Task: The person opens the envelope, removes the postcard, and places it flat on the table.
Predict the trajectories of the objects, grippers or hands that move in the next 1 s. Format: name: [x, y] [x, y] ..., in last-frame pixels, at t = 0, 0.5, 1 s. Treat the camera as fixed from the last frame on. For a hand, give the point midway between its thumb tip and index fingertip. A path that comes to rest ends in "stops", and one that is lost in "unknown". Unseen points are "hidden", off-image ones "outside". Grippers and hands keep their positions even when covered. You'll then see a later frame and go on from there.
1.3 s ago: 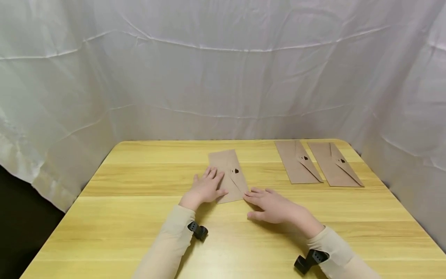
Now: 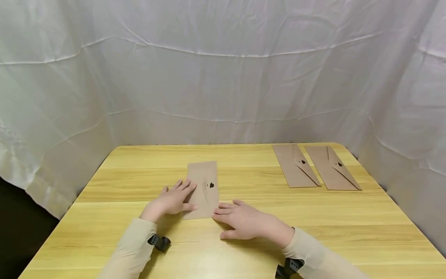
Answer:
brown paper envelope: [201, 188] [187, 191] [172, 191]
left hand: [198, 195] [184, 197] [170, 198]
right hand: [217, 225] [202, 228] [186, 229]

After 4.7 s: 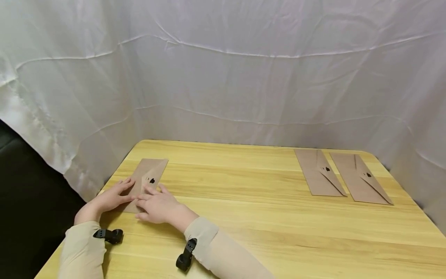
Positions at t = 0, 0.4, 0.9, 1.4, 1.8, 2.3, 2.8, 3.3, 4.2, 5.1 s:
left hand: [138, 189] [137, 189] [138, 189] [138, 189] [142, 189] [152, 189] [154, 186] [149, 187] [147, 185] [145, 185]
right hand: [135, 210] [147, 210] [156, 200] [160, 190] unknown

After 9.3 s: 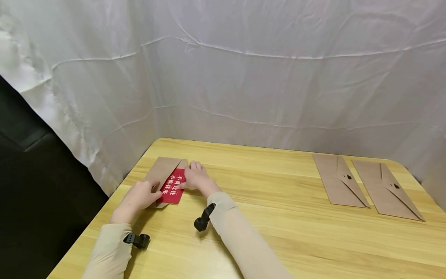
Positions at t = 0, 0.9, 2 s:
red postcard with white characters: [173, 186] [173, 185] [182, 189]
right hand: [183, 176] [183, 171] [192, 175]

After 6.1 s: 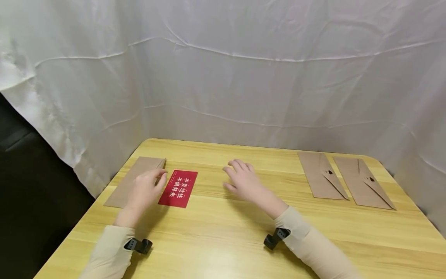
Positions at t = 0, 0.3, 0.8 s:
left hand: [168, 173] [182, 179] [205, 188]
right hand: [225, 177] [241, 178] [269, 186]

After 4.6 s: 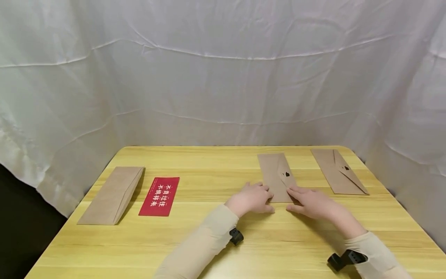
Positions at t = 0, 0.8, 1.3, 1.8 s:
brown paper envelope: [278, 177] [259, 187] [243, 190] [229, 190]
left hand: [275, 205] [249, 215] [231, 220] [220, 209]
right hand: [287, 199] [268, 212] [253, 216] [237, 217]

